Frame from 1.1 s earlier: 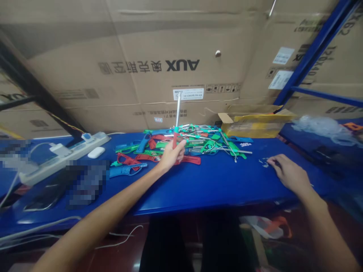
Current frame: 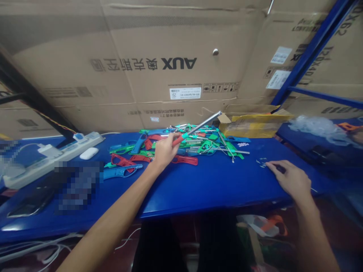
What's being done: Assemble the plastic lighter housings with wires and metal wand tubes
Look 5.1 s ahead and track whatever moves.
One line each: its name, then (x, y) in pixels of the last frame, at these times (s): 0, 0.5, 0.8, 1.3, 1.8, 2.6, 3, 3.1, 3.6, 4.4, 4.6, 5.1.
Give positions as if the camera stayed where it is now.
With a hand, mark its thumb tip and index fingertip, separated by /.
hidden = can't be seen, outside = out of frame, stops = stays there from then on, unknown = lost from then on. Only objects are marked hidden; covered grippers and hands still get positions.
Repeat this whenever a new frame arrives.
red utility lighter with metal wand: (180, 139) (183, 141) (163, 129) (153, 130) (153, 130) (154, 134) (161, 134) (162, 136) (167, 138) (169, 141) stops
small screwdriver with dark purple handle: (280, 168) (281, 168) (256, 165) hidden hidden hidden hidden (184, 159) (206, 137) (194, 147) (194, 147) (190, 143)
left hand: (179, 141)/(178, 136) (184, 144)/(182, 140) (177, 130)/(176, 133) (155, 124)/(167, 131) (150, 125)/(167, 132) (149, 127)/(162, 131) (160, 128)/(169, 129) (160, 128)/(170, 130) (165, 131)/(174, 135) (168, 130)/(176, 137) stops
right hand: (269, 163)/(269, 164) (270, 163)/(269, 164) (246, 158)/(246, 156) (174, 154)/(173, 156) (173, 155)/(174, 156) (175, 153)/(170, 148) (176, 154)/(172, 146) (176, 155)/(172, 146) (204, 134)/(197, 138) (194, 143)/(193, 146) (193, 144)/(192, 147) (188, 144)/(191, 131)

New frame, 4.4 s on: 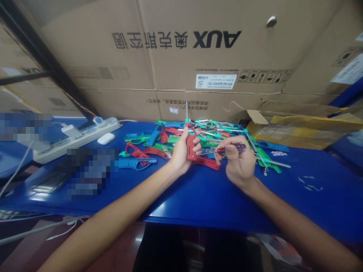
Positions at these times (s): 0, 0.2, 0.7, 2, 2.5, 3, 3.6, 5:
red utility lighter with metal wand: (189, 138) (190, 137) (190, 136) (185, 136) (183, 135) (185, 136) (180, 124) (169, 110)
small screwdriver with dark purple handle: (225, 150) (225, 150) (221, 144) (217, 138) (213, 139) (214, 140) (213, 144) (209, 149)
left hand: (190, 123)/(198, 133) (190, 123)/(199, 134) (190, 124)/(200, 133) (184, 124)/(195, 134) (181, 126)/(193, 133) (182, 127)/(193, 134) (181, 118)/(190, 129) (172, 110)/(183, 118)
right hand: (226, 145)/(222, 149) (224, 146)/(221, 150) (217, 146)/(226, 129) (221, 142)/(213, 128) (218, 143)/(217, 121) (218, 141)/(216, 123) (210, 148)/(213, 146) (209, 148)/(212, 153)

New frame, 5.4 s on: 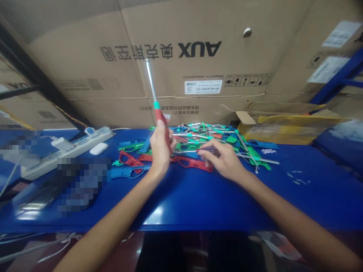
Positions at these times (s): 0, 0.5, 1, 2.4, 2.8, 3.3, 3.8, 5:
red utility lighter with metal wand: (159, 116) (162, 114) (159, 117) (165, 119) (160, 118) (160, 118) (157, 117) (166, 118)
left hand: (162, 117)/(174, 122) (163, 117)/(172, 129) (162, 117)/(173, 124) (168, 120)/(178, 127) (163, 118)/(173, 125) (164, 119)/(173, 125) (160, 118)/(170, 124) (168, 121)/(176, 131)

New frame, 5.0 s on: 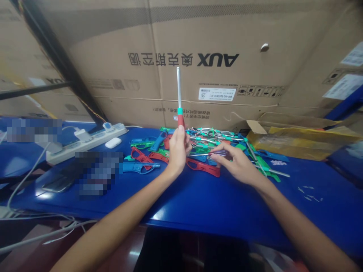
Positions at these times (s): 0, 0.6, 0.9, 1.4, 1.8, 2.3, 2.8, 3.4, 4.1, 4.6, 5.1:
red utility lighter with metal wand: (181, 120) (175, 116) (178, 118) (175, 117) (179, 118) (181, 116) (184, 117) (182, 119) (199, 138) (201, 143) (201, 143)
small screwdriver with dark purple handle: (211, 154) (209, 153) (209, 156) (204, 157) (200, 161) (198, 161) (202, 165) (201, 161) (221, 144) (232, 139) (232, 140)
left hand: (183, 123)/(189, 133) (177, 119)/(187, 123) (182, 121)/(189, 128) (180, 118)/(186, 126) (181, 122)/(190, 126) (184, 119)/(192, 123) (184, 123)/(195, 126) (182, 123)/(191, 126) (200, 135)/(201, 144) (200, 142)/(204, 148) (199, 144)/(200, 152)
right hand: (211, 155)/(211, 156) (208, 156)/(210, 156) (208, 156)/(211, 162) (204, 161)/(204, 160) (201, 160)/(202, 170) (198, 166)/(193, 159) (199, 162)/(191, 164) (202, 157)/(197, 164) (213, 143)/(214, 149) (224, 137)/(222, 142) (223, 137)/(225, 143)

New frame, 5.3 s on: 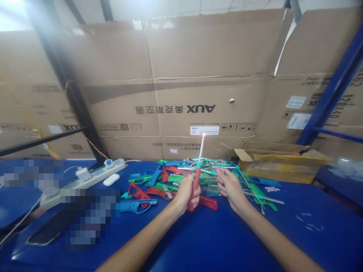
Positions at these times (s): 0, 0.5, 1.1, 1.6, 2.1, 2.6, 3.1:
red utility lighter with metal wand: (197, 175) (197, 176) (189, 170) (189, 169) (203, 171) (270, 137) (274, 131)
left hand: (196, 174)/(198, 183) (196, 174)/(197, 186) (187, 170)/(189, 179) (186, 169)/(190, 177) (204, 163)/(206, 177) (268, 144)/(266, 138) (276, 133)/(275, 133)
right hand: (215, 168)/(217, 173) (215, 168)/(217, 173) (213, 168)/(214, 172) (212, 169)/(212, 173) (214, 169)/(214, 173) (214, 174)/(215, 175) (232, 163)/(226, 167)

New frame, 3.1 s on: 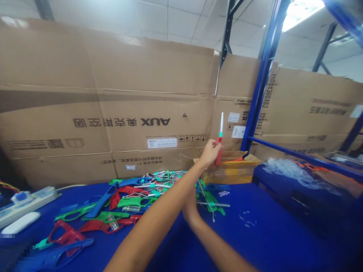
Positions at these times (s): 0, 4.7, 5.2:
red utility lighter with metal wand: (220, 143) (234, 158) (234, 158)

